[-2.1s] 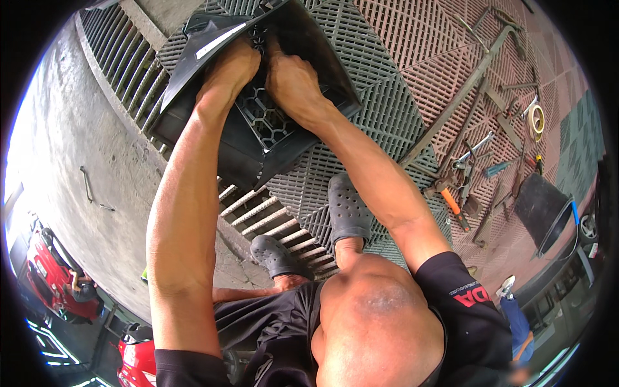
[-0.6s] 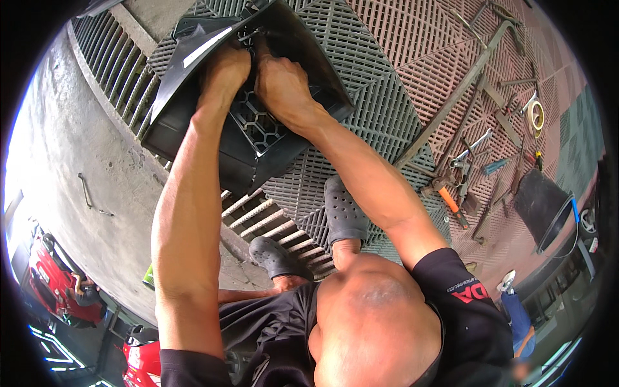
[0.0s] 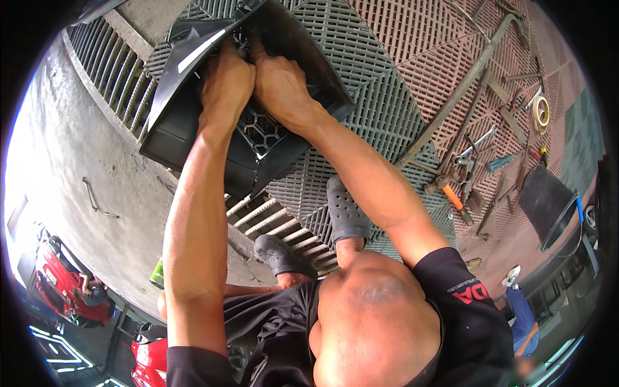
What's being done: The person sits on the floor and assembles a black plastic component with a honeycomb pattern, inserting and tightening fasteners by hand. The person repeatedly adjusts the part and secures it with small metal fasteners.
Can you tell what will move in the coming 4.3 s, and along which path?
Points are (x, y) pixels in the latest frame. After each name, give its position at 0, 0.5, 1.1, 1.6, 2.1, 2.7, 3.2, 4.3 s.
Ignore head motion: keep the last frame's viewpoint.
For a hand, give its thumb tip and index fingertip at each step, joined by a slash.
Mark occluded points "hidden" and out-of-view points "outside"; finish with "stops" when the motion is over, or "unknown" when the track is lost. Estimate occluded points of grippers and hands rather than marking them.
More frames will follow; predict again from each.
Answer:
left hand: (242, 63)/(232, 46) (243, 68)/(233, 47) (230, 50)/(228, 49) (228, 42)/(222, 45) (244, 61)/(247, 63) (227, 56)/(225, 53) (228, 48)/(228, 44) (234, 58)/(231, 50)
right hand: (259, 72)/(263, 36) (261, 75)/(264, 54) (264, 74)/(260, 37) (264, 78)/(261, 36) (260, 76)/(262, 39) (264, 76)/(259, 40) (263, 76)/(263, 36) (259, 74)/(258, 43)

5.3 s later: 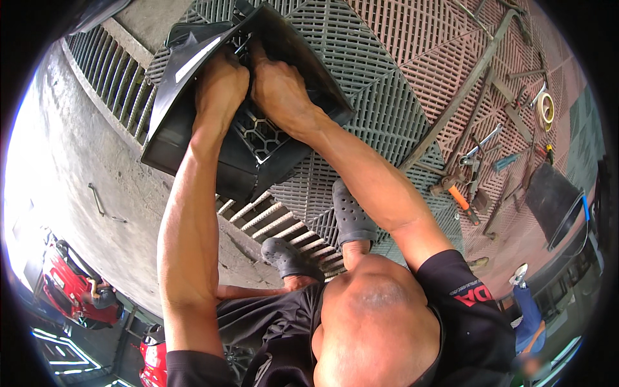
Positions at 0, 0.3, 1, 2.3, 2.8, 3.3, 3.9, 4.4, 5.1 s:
black plastic housing with honeycomb grille: (249, 104) (250, 105) (248, 107) (245, 105) (249, 100) (246, 101) (248, 102) (252, 100) (262, 95)
left hand: (232, 56)/(229, 51) (242, 62)/(236, 55) (244, 89)/(249, 86) (233, 52)/(230, 40) (216, 42)/(212, 35) (214, 44)/(208, 39) (228, 62)/(225, 59) (253, 75)/(241, 64) (240, 50)/(234, 51)
right hand: (261, 77)/(259, 41) (259, 77)/(260, 44) (273, 101)/(261, 85) (260, 80)/(263, 40) (262, 76)/(270, 33) (258, 74)/(270, 33) (256, 73)/(265, 35) (254, 67)/(260, 46) (258, 69)/(268, 42)

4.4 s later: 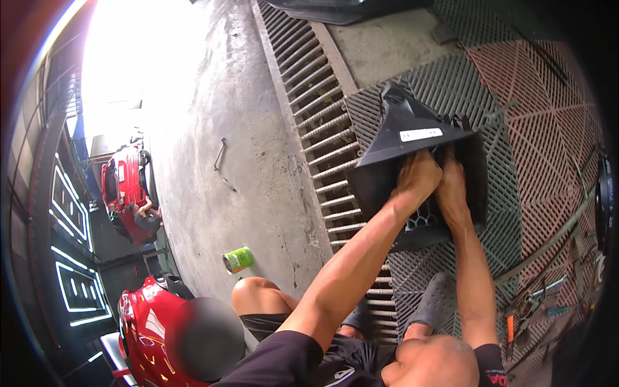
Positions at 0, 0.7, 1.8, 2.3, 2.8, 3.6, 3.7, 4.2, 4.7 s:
left hand: (431, 161)/(424, 146) (424, 132)/(416, 128) (422, 159)/(424, 136) (420, 147)/(417, 147) (411, 144)/(413, 133) (418, 128)/(424, 129) (418, 126)/(423, 128) (421, 158)/(422, 153) (418, 132)/(414, 129)

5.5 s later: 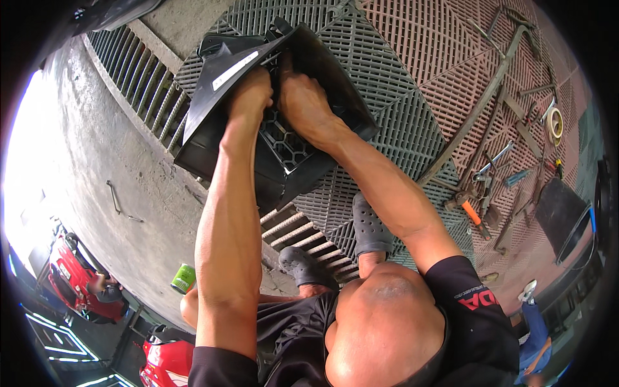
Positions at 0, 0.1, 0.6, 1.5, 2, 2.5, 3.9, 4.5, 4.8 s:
black plastic housing with honeycomb grille: (277, 118) (276, 116) (276, 116) (280, 113) (280, 114) (276, 114) (275, 105) stops
small silver wrench: (271, 60) (271, 61) (265, 66) (273, 67) (279, 68) (270, 64) hidden (261, 51) (268, 59)
left hand: (262, 74)/(264, 82) (265, 85)/(263, 83) (258, 79)/(261, 75) (250, 62)/(256, 60) (274, 77)/(273, 76) (256, 63)/(248, 62) (247, 46)/(251, 43) (246, 55)/(238, 55) (261, 72)/(258, 71)
right hand: (286, 91)/(293, 55) (284, 88)/(292, 52) (285, 89)/(290, 54) (287, 87)/(294, 50) (286, 84)/(292, 51) (289, 86)/(290, 49) (287, 76)/(290, 44) stops

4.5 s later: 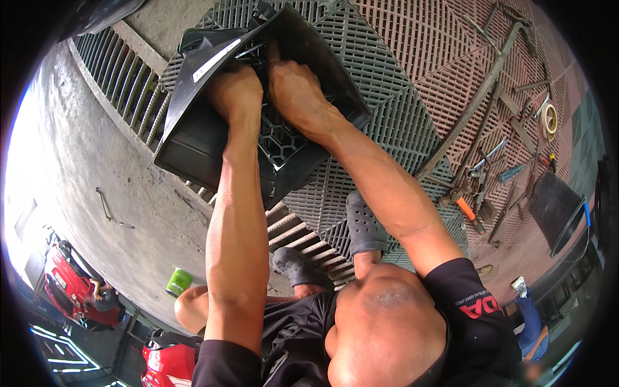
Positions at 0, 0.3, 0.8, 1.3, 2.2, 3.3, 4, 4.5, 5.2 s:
black plastic housing with honeycomb grille: (264, 107) (263, 109) (262, 110) (254, 113) (262, 112) (271, 121) (267, 117) stops
small silver wrench: (249, 52) (255, 61) (254, 61) (242, 48) (259, 56) (258, 66) (255, 54) stops
left hand: (232, 58)/(224, 58) (249, 75)/(245, 73) (249, 71)/(247, 69) (232, 53)/(234, 55) (254, 72)/(247, 67) (255, 80)/(253, 79) (240, 61)/(220, 62) (259, 73)/(243, 54) (247, 64)/(248, 50)
right hand: (274, 78)/(277, 44) (273, 80)/(277, 45) (276, 80)/(278, 42) (275, 77)/(275, 43) (271, 77)/(276, 41) (278, 86)/(269, 63) (292, 68)/(330, 71) (297, 65)/(327, 74) (294, 66)/(324, 74)

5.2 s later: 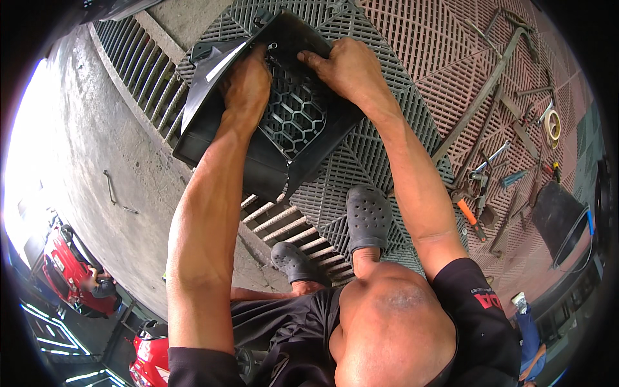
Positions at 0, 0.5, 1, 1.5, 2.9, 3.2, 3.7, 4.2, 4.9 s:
small silver wrench: (267, 50) (266, 50) (268, 50) hidden (261, 50) (261, 49) hidden hidden (249, 46)
left hand: (259, 58)/(260, 46) (255, 66)/(267, 48) (275, 73)/(273, 63) (260, 68)/(257, 51) (242, 72)/(255, 49) (255, 72)/(256, 55) (284, 71)/(275, 62) (253, 66)/(251, 52) (236, 72)/(258, 45)
right hand: (301, 60)/(329, 70) (301, 60)/(330, 69) (301, 58)/(328, 71) (301, 59)/(324, 69) (297, 57)/(321, 66) stops

